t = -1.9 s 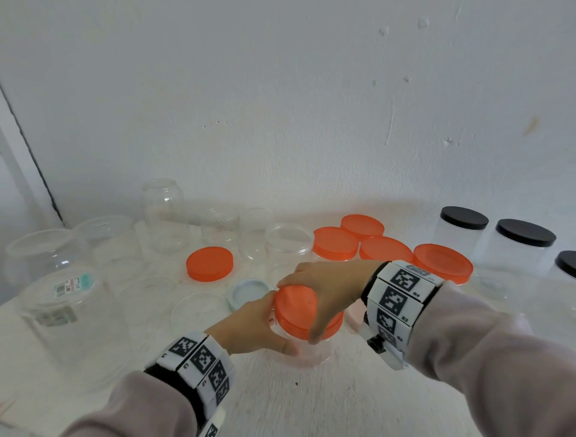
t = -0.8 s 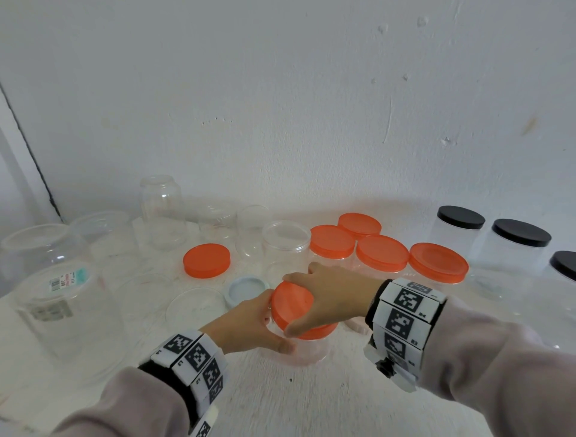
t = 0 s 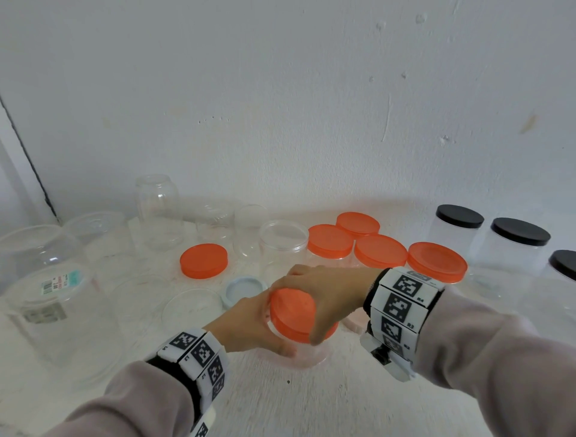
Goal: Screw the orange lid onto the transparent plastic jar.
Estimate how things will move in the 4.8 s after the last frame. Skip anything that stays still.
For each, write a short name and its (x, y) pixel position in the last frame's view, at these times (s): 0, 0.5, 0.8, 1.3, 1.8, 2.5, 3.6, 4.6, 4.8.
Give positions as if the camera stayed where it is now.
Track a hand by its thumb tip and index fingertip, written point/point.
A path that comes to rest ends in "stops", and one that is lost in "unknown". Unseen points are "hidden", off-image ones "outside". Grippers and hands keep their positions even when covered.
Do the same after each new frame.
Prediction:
orange lid: (302, 314) (303, 315) (304, 314) (307, 316) (306, 315) (310, 310) (310, 312) (313, 308) (313, 308)
left hand: (299, 355)/(296, 294) (300, 356)/(297, 296) (303, 355)/(296, 295) (301, 359)/(297, 299) (303, 361)/(307, 290) (309, 356)/(297, 295) (309, 357)/(297, 297) (311, 352)/(299, 297) (313, 353)/(298, 295)
right hand: (308, 341)/(268, 288) (322, 337)/(263, 295) (294, 345)/(271, 282) (294, 346)/(277, 285) (331, 336)/(266, 300) (288, 337)/(281, 279) (293, 339)/(280, 276) (285, 312)/(318, 287) (301, 333)/(289, 274)

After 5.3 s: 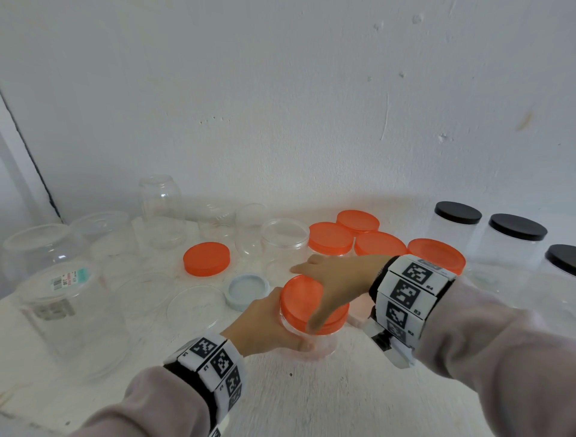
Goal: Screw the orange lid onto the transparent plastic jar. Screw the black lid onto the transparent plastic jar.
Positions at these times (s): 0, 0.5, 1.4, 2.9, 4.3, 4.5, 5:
orange lid: (314, 304) (314, 303) (314, 305) (314, 307) (313, 275) (314, 275) (320, 279)
short wide transparent jar: (312, 338) (312, 337) (311, 339) (312, 340) (312, 304) (313, 306) (319, 308)
left hand: (313, 347)/(299, 291) (315, 346)/(303, 293) (313, 347)/(300, 293) (318, 347)/(302, 292) (195, 293)/(190, 247) (140, 297)/(129, 248) (103, 312)/(110, 260)
right hand: (304, 331)/(290, 272) (296, 326)/(291, 272) (287, 326)/(289, 275) (301, 333)/(285, 274) (292, 289)/(306, 255) (296, 290)/(312, 250) (368, 299)/(372, 258)

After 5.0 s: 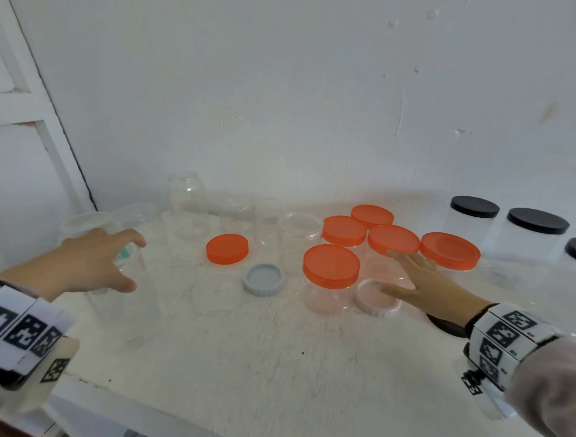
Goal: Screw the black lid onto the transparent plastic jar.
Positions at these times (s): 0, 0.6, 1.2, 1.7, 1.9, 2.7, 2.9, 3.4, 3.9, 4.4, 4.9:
tall transparent jar with teal sticker: (121, 294) (271, 271) (358, 293) (382, 303) (384, 317) (382, 325) stops
black lid: (450, 323) (452, 314) (470, 308) (479, 269) (468, 261) (415, 280) (411, 278) (406, 277) (401, 277) stops
left hand: (139, 288)/(144, 244) (257, 285)/(248, 233) (332, 310)/(300, 293) (368, 352)/(352, 303) (374, 369)/(360, 310) (400, 350)/(378, 269) (399, 330)/(380, 260) (399, 330)/(380, 265) stops
right hand: (377, 286)/(383, 249) (429, 325)/(421, 293) (447, 321)/(431, 283) (439, 277)/(423, 238) (421, 268)/(401, 226) (381, 302)/(345, 261) (382, 304)/(344, 262) (358, 295)/(356, 266) (380, 308)/(344, 264) (353, 295)/(362, 265) (358, 299)/(362, 267)

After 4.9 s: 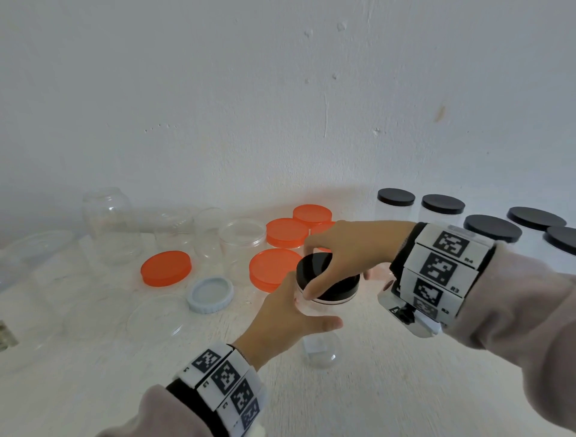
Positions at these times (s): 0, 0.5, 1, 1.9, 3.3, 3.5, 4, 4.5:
right hand: (302, 300)/(305, 268) (305, 302)/(297, 269) (315, 299)/(291, 261) (306, 297)/(304, 261) (318, 300)/(287, 266) (300, 293)/(299, 264) (315, 300)/(288, 269) (322, 302)/(289, 269)

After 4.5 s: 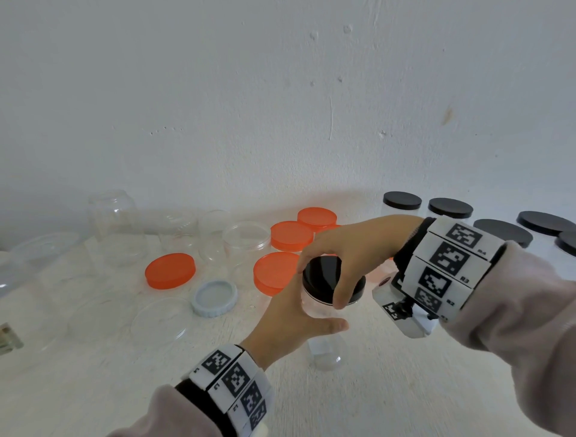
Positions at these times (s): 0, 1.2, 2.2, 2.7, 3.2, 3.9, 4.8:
right hand: (328, 308)/(294, 273) (332, 308)/(295, 268) (318, 306)/(298, 266) (317, 305)/(299, 268) (313, 303)/(300, 265) (325, 304)/(293, 262) (306, 296)/(311, 275)

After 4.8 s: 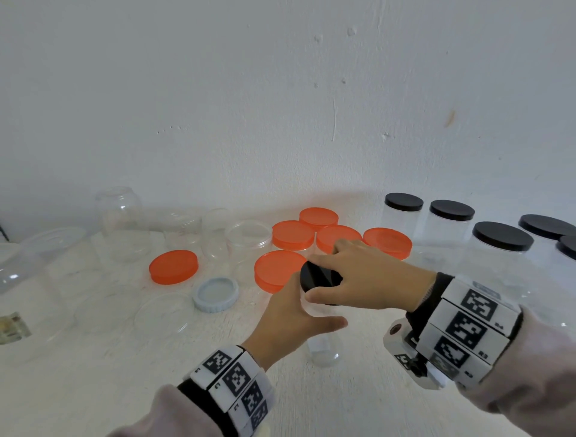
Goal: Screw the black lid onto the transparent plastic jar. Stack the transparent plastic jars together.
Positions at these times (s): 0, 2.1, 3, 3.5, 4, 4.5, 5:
tall transparent jar with teal sticker: (326, 323) (433, 280) (417, 279) (417, 279) (417, 279) hidden hidden
black lid: (328, 282) (438, 244) (411, 246) stops
transparent jar with printed side label: (24, 301) outside (105, 267) (150, 261) (143, 276) (175, 296) (192, 314)
pale pink lid: hidden (346, 293) (348, 295) (350, 299) (352, 254) (287, 247) (257, 262)
left hand: (346, 319)/(326, 270) (54, 267)/(30, 239) (90, 224)/(105, 229) (131, 245)/(159, 262) (136, 283)/(179, 308) (187, 340)/(207, 298) (207, 359)/(225, 287)
right hand: (304, 292)/(310, 273) (426, 266)/(447, 262) (310, 302)/(337, 269) (309, 308)/(336, 271) (302, 263)/(333, 243) (221, 265)/(239, 221) (200, 283)/(198, 235)

